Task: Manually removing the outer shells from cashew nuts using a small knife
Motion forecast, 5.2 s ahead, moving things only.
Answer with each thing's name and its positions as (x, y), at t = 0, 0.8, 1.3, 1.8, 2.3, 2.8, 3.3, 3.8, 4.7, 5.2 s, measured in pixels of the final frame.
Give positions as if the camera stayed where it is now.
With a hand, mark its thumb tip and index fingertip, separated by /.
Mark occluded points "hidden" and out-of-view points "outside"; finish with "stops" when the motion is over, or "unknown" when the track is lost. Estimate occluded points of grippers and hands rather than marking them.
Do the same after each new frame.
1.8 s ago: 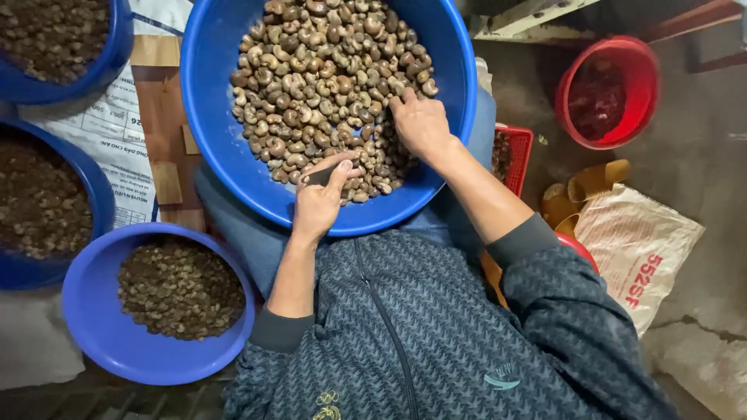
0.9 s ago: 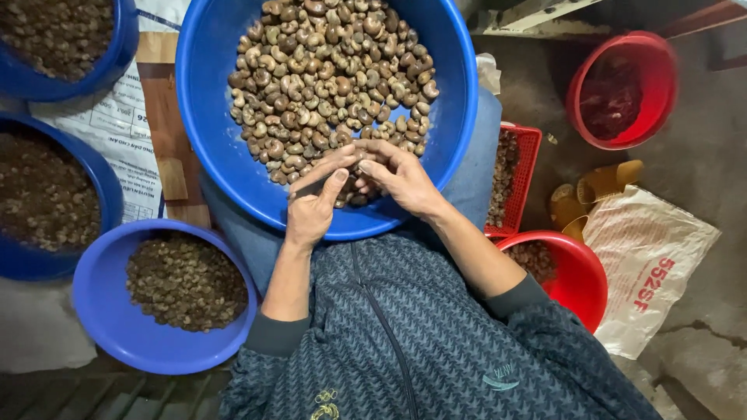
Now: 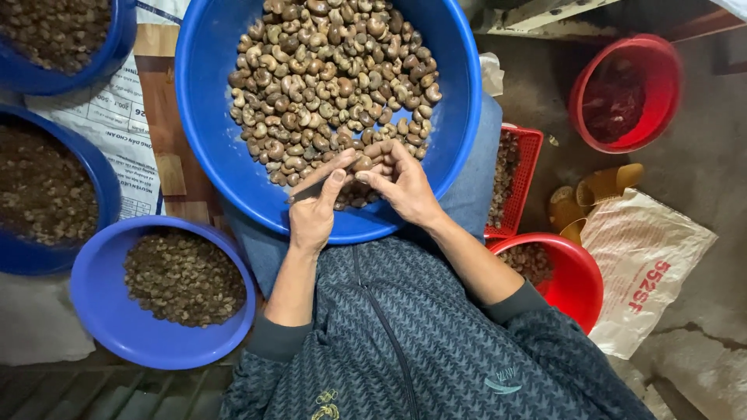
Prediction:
small dark knife: (313, 189) (315, 189) (324, 180) (327, 182) (320, 188) (321, 187) (319, 187) (317, 188) (323, 182) (325, 178)
brown cashew nut: (361, 165) (364, 157) (370, 151) (370, 160) (372, 157) (369, 162) (368, 162) (458, 145) hidden hidden
right hand: (364, 175)/(368, 154) (367, 169)/(371, 146) (364, 170)/(371, 135) (362, 176)/(367, 141) (364, 171)/(365, 140) (365, 178)/(361, 144) (366, 175)/(361, 140) (452, 144)/(476, 117) (534, 144)/(551, 121) (425, 86)/(426, 83)

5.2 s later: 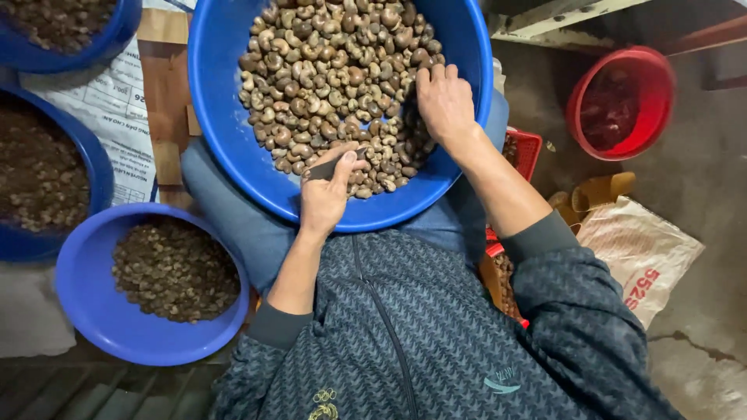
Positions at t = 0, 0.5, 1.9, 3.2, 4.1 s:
brown cashew nut: hidden (371, 144) (367, 154) (376, 152) (423, 146)
right hand: (428, 83)/(430, 80) (377, 149)/(374, 138) (370, 168)/(368, 139) (376, 165)/(370, 138) (421, 153)/(422, 121)

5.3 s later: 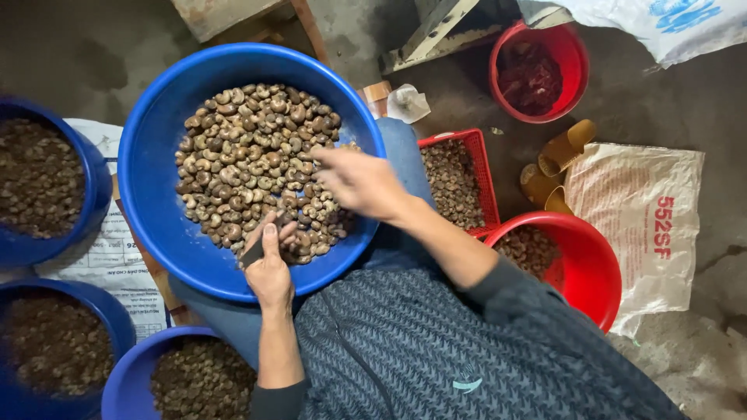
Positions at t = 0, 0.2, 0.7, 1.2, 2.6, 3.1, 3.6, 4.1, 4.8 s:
small dark knife: (258, 247) (249, 246) (257, 243) (269, 246) (266, 249) (267, 247) (266, 245) (267, 243) (240, 249)
brown cashew nut: hidden hidden hidden (306, 210) (301, 216) (303, 212) (378, 174) hidden hidden
left hand: (265, 226)/(270, 213) (255, 226)/(257, 211) (264, 226)/(267, 212) (282, 225)/(290, 212) (276, 232)/(283, 219) (277, 230)/(284, 218) (275, 228)/(283, 217) (277, 229)/(283, 218) (240, 233)/(238, 217)
right hand: (325, 171)/(313, 151) (299, 201)/(294, 200) (301, 221)/(302, 205) (311, 212)/(298, 200) (306, 219)/(297, 203) (307, 217)/(299, 201) (375, 180)/(379, 159) (505, 244)/(513, 245) (287, 206)/(271, 203)

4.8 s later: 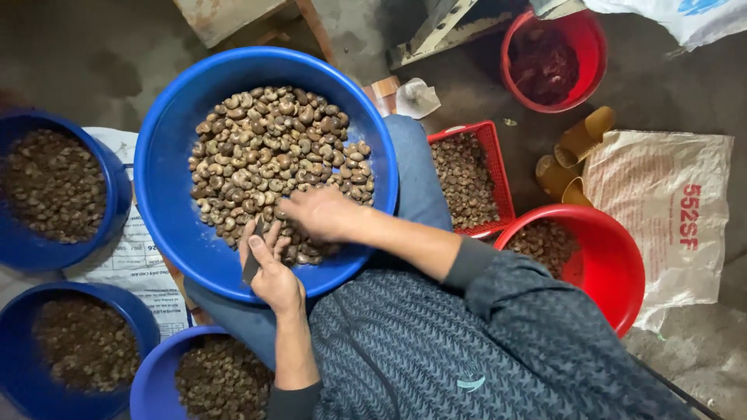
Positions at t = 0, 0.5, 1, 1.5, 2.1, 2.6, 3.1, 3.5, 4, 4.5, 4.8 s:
small dark knife: (253, 255) (256, 253) (277, 247) stops
left hand: (253, 240)/(251, 225) (254, 240)/(256, 222) (285, 234)/(289, 220) (277, 235)/(283, 220) (280, 234)/(287, 218) stops
right hand: (298, 212)/(283, 209) (309, 236)/(306, 237) (310, 215)/(310, 201) (309, 219)/(307, 209) (309, 221)/(308, 209) stops

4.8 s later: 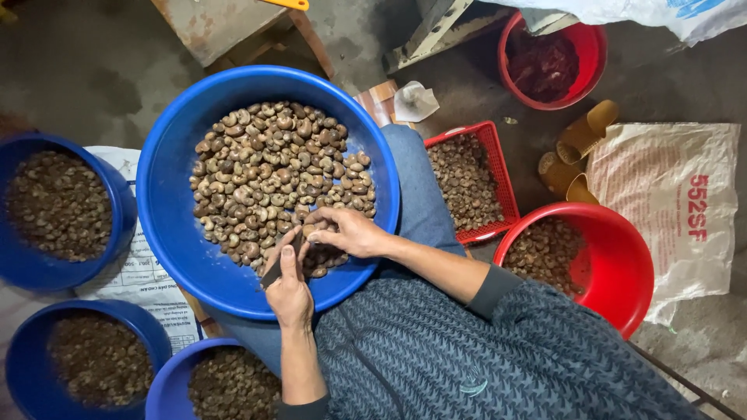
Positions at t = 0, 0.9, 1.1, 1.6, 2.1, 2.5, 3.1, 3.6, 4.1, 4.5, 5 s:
small dark knife: (280, 262) (276, 263) (274, 262) (278, 259) (258, 270) (257, 269) (276, 262) (283, 265) stops
brown cashew nut: (308, 231) (326, 205) (426, 162) hidden hidden hidden hidden hidden hidden hidden hidden
left hand: (288, 250)/(292, 233) (280, 249)/(287, 234) (279, 247)/(287, 232) (283, 245)/(289, 232) (260, 256)/(257, 238) (257, 255)/(254, 240) (276, 250)/(281, 235) (289, 248)/(300, 233) (294, 249)/(299, 234) stops
right hand: (312, 240)/(308, 222) (327, 211)/(325, 195) (423, 171)/(429, 150) (539, 240)/(556, 240) (322, 201)/(306, 190) (313, 235)/(311, 236) (316, 227)/(316, 222) (314, 241)/(310, 226) stops

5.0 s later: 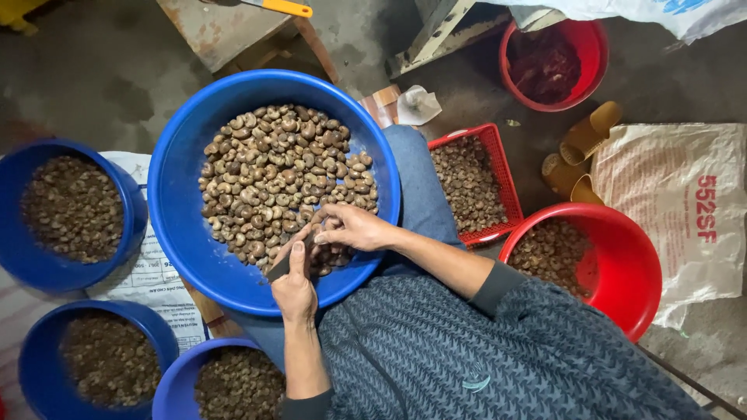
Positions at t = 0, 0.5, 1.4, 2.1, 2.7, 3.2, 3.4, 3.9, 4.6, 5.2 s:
brown cashew nut: (317, 231) (317, 232) (318, 233) (319, 232) (319, 232) (315, 229) (318, 226) (314, 228) (340, 198) hidden
right hand: (321, 237)/(315, 222) (321, 239)/(315, 222) (321, 241)/(316, 221) (322, 241)/(318, 222) (321, 243)/(316, 224) (319, 237)/(313, 219) (321, 234)/(313, 220) (321, 237)/(311, 222) (342, 211)/(333, 193) (549, 235)/(570, 233)

